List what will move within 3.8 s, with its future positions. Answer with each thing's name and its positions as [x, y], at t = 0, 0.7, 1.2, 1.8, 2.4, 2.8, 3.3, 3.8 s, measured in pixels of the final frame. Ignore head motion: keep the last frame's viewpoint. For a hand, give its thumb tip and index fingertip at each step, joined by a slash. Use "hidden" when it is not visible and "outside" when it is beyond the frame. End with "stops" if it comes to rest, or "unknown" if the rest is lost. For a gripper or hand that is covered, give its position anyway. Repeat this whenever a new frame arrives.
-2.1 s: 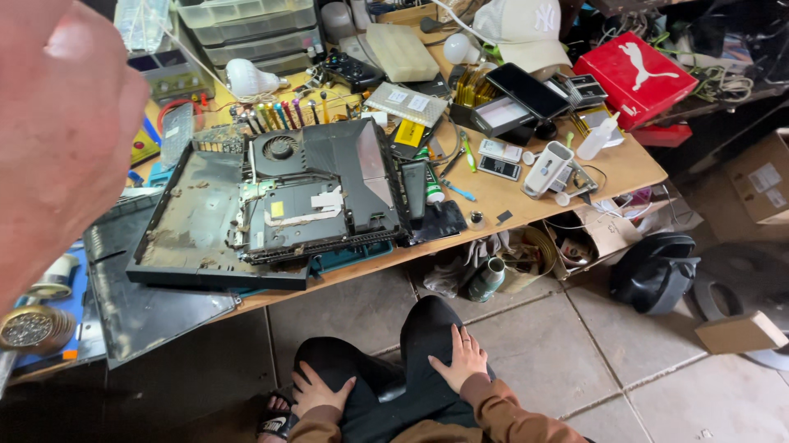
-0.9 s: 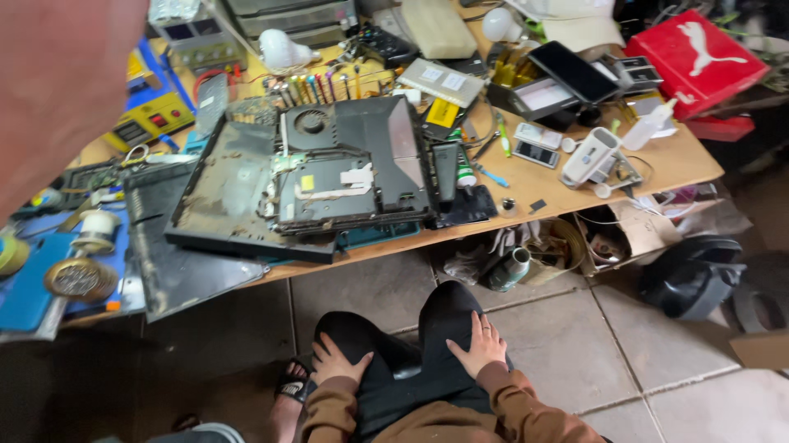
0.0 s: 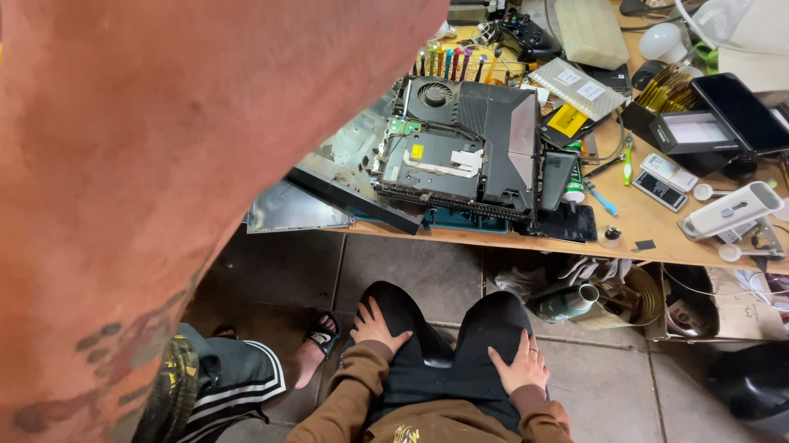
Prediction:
left hand: [415, 338]/[370, 300] [412, 324]/[381, 311] [457, 341]/[432, 348] [406, 348]/[391, 365] stops

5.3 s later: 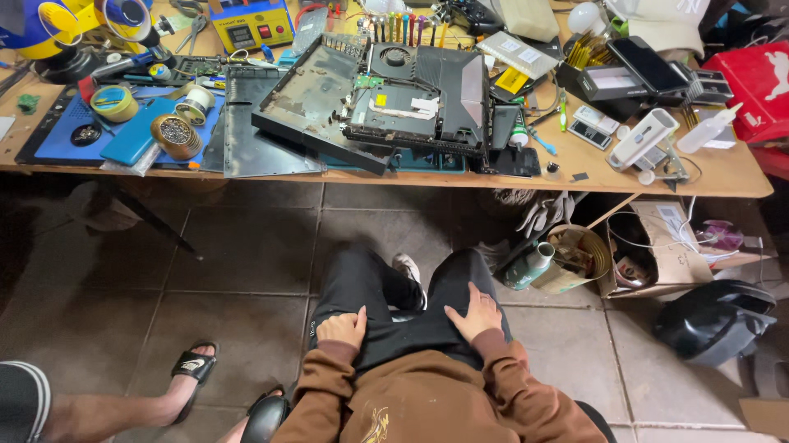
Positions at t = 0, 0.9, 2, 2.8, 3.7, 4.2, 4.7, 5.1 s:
left hand: [367, 313]/[361, 333] [362, 311]/[359, 313] [387, 257]/[381, 264] [352, 230]/[353, 226] unknown
right hand: [442, 308]/[470, 286] [463, 299]/[471, 293] [447, 254]/[452, 250] [484, 210]/[482, 204] [552, 230]/[554, 228] [536, 250]/[535, 253] [582, 232]/[601, 229] [629, 147]/[655, 155]

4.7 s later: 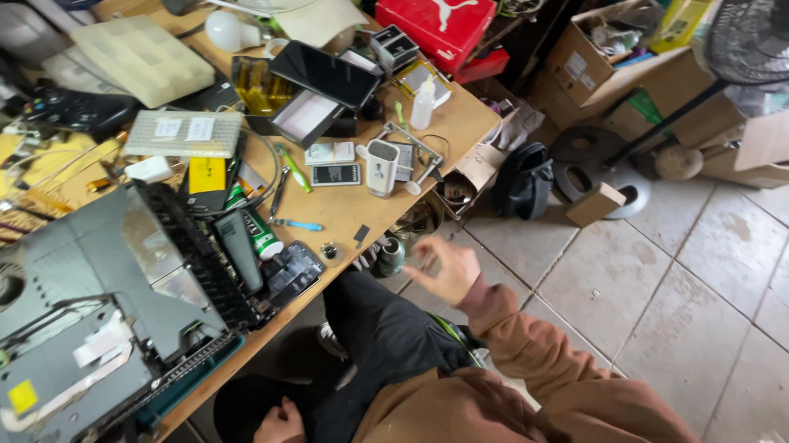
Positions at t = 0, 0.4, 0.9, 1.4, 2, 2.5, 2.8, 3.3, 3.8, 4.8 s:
white cleaning brush: [382, 167] [387, 162] [371, 412] [251, 247] [49, 179] [61, 189] [58, 189] [50, 176] [41, 178] [332, 384]
opened black game console chassis with fan: [99, 308] [99, 308] [99, 308] [99, 308] [94, 311] [90, 315] [93, 318] [88, 312] [64, 339] outside
left hand: [285, 402]/[292, 422] [298, 394]/[303, 413] [298, 404]/[300, 421] [238, 406]/[231, 385] [181, 349]/[198, 359] [168, 337]/[167, 344] [169, 326]/[171, 332] [176, 327]/[179, 335] [158, 361]/[156, 365] outside
right hand: [404, 276]/[416, 257] [380, 178]/[406, 165] [363, 425]/[383, 410] [250, 297]/[240, 254] [110, 225]/[95, 192] [120, 229]/[102, 195] [118, 239]/[98, 206] [110, 233]/[92, 196] [105, 240]/[80, 199] [361, 422]/[345, 389]

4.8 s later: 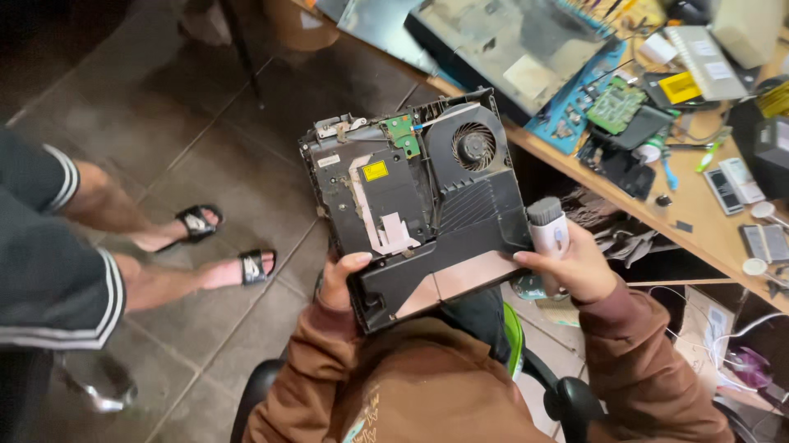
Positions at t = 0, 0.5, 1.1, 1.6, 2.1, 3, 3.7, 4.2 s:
white cleaning brush: [550, 234] [469, 309] [480, 272] [438, 227] [338, 194] [310, 230] [340, 189] [366, 183]
opened black game console chassis with fan: [419, 207] [386, 270] [393, 288] [395, 286] [410, 282] [402, 292] [404, 283] [395, 286]
left hand: [386, 258]/[383, 231] [339, 290]/[336, 291] [349, 300]/[345, 297] [358, 292]/[359, 284] [362, 300]/[368, 288] [361, 290]/[360, 288] [361, 298]/[365, 295] [354, 301]/[358, 293]
right hand: [521, 267]/[539, 248] [451, 336]/[467, 324] [480, 310]/[477, 270] [440, 225]/[443, 212] [328, 213]/[322, 198] [309, 250]/[307, 237] [332, 205]/[327, 191] [360, 195]/[359, 184]

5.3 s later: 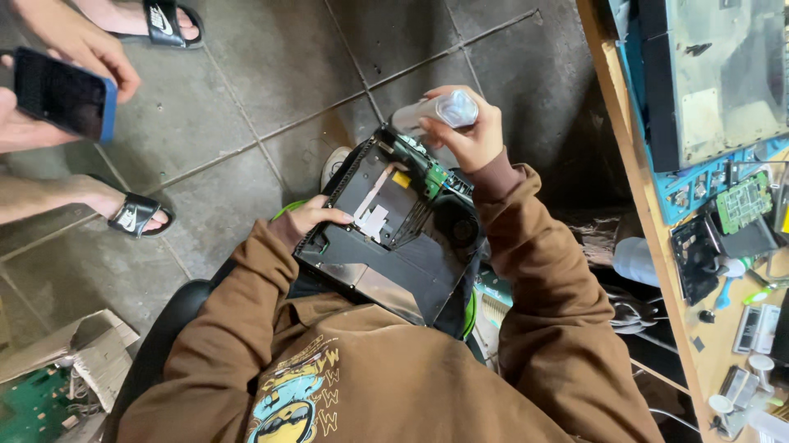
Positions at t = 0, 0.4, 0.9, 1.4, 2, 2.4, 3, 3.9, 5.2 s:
white cleaning brush: [434, 112] [448, 130] [472, 148] [409, 153] [401, 158] [396, 159] [398, 168] [392, 146] [430, 159]
left hand: [363, 231]/[356, 225] [357, 230]/[353, 226] [362, 226]/[355, 215] [336, 187]/[347, 191] [359, 226]/[357, 220] [363, 224]/[356, 214] [365, 225]/[355, 221] [356, 220]/[337, 202] [362, 213]/[364, 219]
right hand: [415, 129]/[427, 103] [434, 141]/[436, 117] [456, 156]/[469, 139] [399, 169]/[396, 144] [391, 169]/[389, 148] [383, 173]/[385, 151] [388, 181]/[392, 155] [373, 163]/[381, 141] [418, 171]/[426, 152]

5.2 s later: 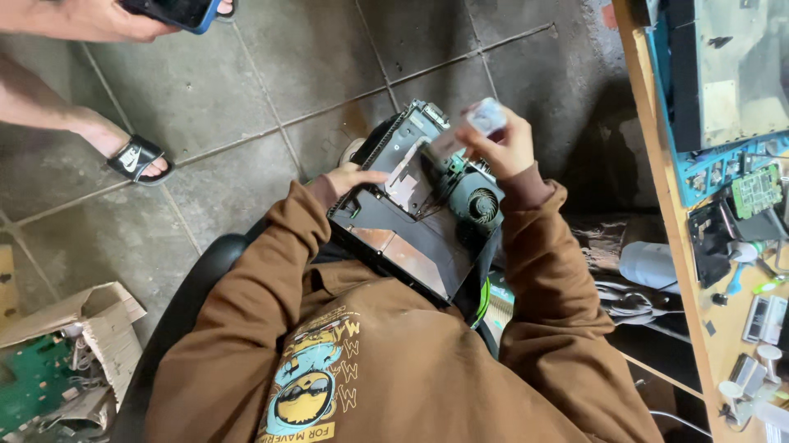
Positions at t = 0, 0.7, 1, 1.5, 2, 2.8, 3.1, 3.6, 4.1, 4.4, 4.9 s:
white cleaning brush: [469, 129] [434, 42] [414, 67] [451, 56] [458, 78] [503, 105] [512, 115] [500, 124] [527, 122] [517, 137] [543, 146]
left hand: [396, 181]/[395, 190] [393, 194]/[385, 191] [394, 193]/[386, 191] [392, 193]/[385, 188] [384, 195]/[383, 192] [370, 196]/[368, 190] [366, 195]/[363, 189] [378, 194]/[364, 196] [368, 194]/[364, 188] [365, 194]/[363, 189] [372, 194]/[359, 195]
right hand: [457, 139]/[465, 123] [425, 59]/[424, 39] [400, 80]/[413, 74] [439, 74]/[445, 54] [449, 86]/[455, 71] [492, 109]/[498, 97] [505, 122]/[508, 106] [484, 134]/[497, 115] [511, 132]/[518, 118] [504, 144]/[512, 131] [524, 153]/[539, 140]

